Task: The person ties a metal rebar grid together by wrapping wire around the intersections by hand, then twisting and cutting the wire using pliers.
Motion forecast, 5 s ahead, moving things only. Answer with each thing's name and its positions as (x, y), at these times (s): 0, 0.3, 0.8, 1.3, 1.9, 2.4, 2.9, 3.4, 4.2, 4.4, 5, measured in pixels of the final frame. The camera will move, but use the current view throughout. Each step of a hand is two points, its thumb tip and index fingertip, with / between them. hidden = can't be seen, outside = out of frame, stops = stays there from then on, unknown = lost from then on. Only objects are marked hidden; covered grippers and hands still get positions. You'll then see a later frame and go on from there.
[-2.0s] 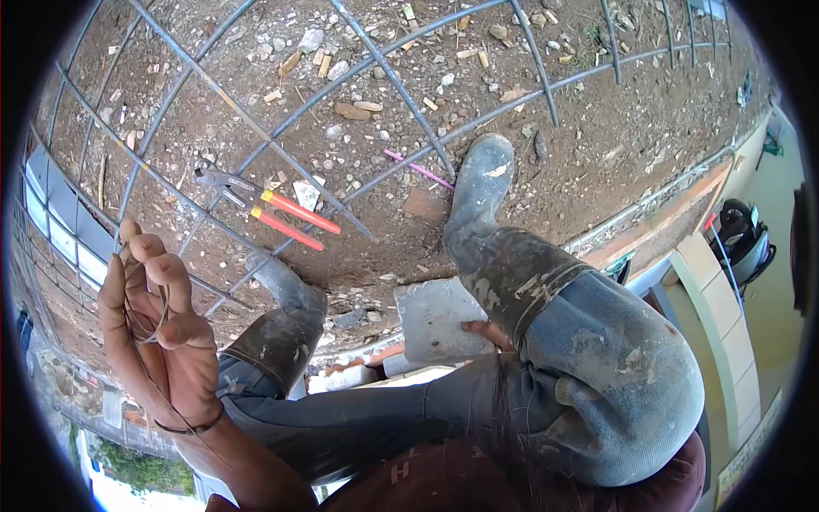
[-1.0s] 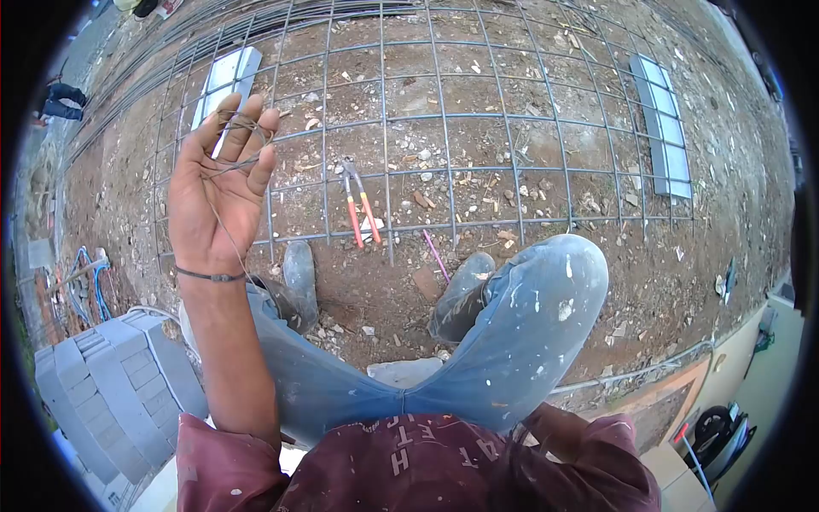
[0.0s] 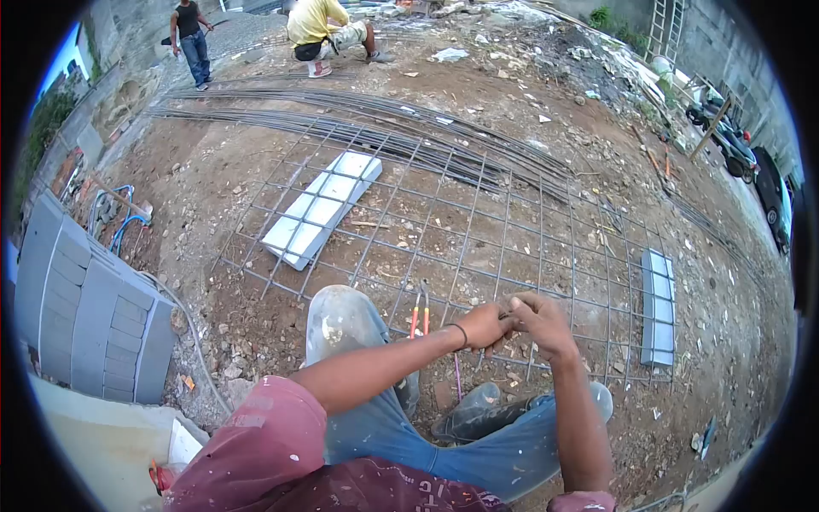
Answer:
thin metal tie wire: (507, 316) (503, 323) (514, 316) (524, 298) (523, 309) (529, 306) (534, 318) (534, 331) (493, 314) (495, 352) (469, 364)
left hand: (517, 318)/(508, 332) (510, 333)/(507, 335) (509, 335)/(507, 319) (508, 291)/(509, 298) (519, 325)/(517, 329) (510, 312)/(508, 334) (521, 319)/(526, 323) (521, 335)/(529, 338) (472, 290)/(473, 288) (478, 342)/(482, 344) (463, 356)/(463, 357)
right hand: (513, 300)/(505, 301) (501, 307)/(497, 308) (533, 292)/(531, 292) (540, 301)/(539, 301) (543, 298)/(543, 297) (575, 291)/(570, 286) (559, 294)/(555, 288) (548, 297)/(549, 291) (504, 320)/(501, 320) (503, 342)/(506, 345) (474, 368)/(471, 366)

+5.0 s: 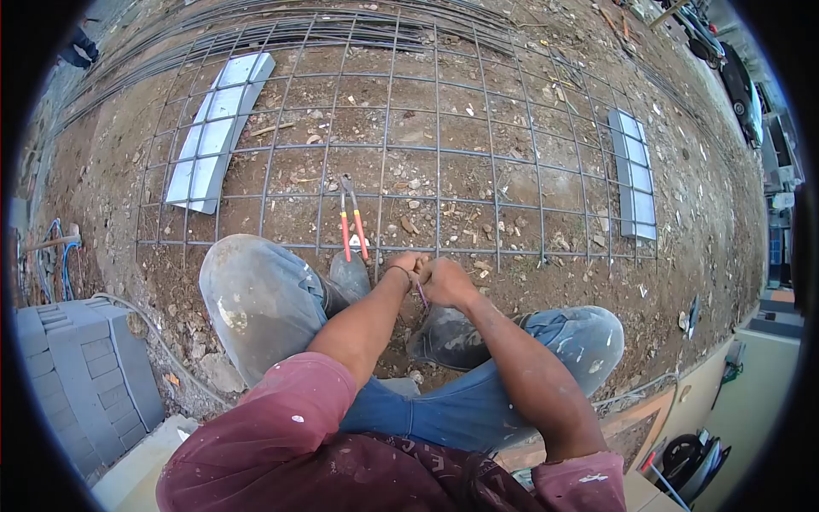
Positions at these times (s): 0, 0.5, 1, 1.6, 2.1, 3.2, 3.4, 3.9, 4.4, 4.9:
thin metal tie wire: (425, 266) (444, 269) (447, 239) (435, 249) (434, 251) (444, 260) (438, 258) (441, 251) (440, 243) (440, 253)
left hand: (418, 251)/(418, 253) (433, 252)/(435, 251) (439, 248)/(441, 251) (436, 258)/(437, 254) (432, 260)/(434, 255) (441, 256)/(440, 254) (438, 244)/(441, 253) (435, 243)/(440, 251) (435, 244)/(440, 249) (433, 256)/(433, 254)
right hand: (430, 281)/(425, 278) (457, 282)/(460, 278) (463, 221)/(466, 219) (440, 242)/(441, 238) (439, 244)/(442, 241) (454, 256)/(450, 258) (443, 257)/(440, 256) (449, 242)/(445, 237) (446, 230)/(449, 229) (449, 249)/(450, 248)

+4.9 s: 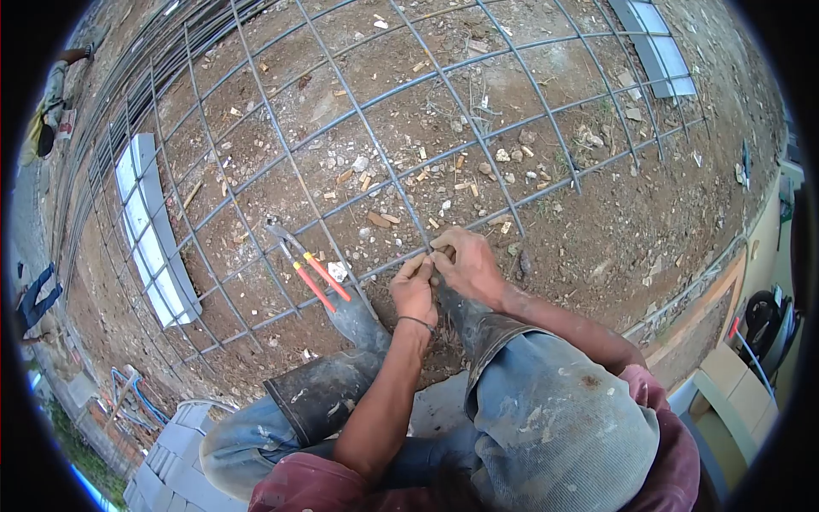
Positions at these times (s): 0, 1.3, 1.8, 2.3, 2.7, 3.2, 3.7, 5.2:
pliers with red and yellow handles: (302, 261) (302, 261) (302, 261) (303, 256) (313, 238) (484, 257) (557, 168) (500, 242)
left hand: (425, 256)/(425, 249) (428, 236)/(366, 196) (368, 361)/(368, 344) (320, 260)/(299, 261) (333, 249)/(365, 237) (385, 263)/(392, 258) (415, 238)/(428, 240) (430, 236)/(435, 238)
right hand: (437, 253)/(439, 247) (440, 236)/(431, 225) (432, 229)/(430, 224) (569, 285)/(545, 243) (366, 418)/(407, 324) (506, 275)/(520, 257) (575, 198)/(592, 188) (512, 251)/(515, 236)

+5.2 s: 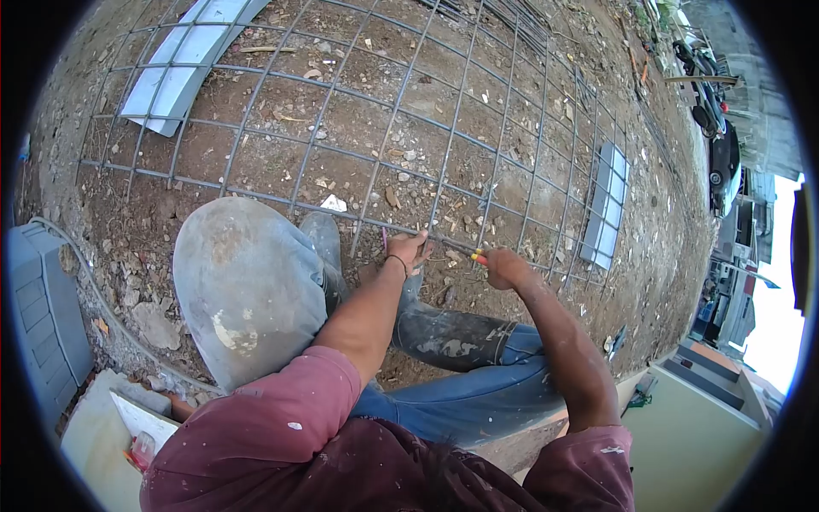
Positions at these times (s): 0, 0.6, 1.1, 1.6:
right hand: (486, 264)/(488, 259) (478, 259)/(485, 257) (462, 287)/(473, 288) (476, 253)/(484, 245)

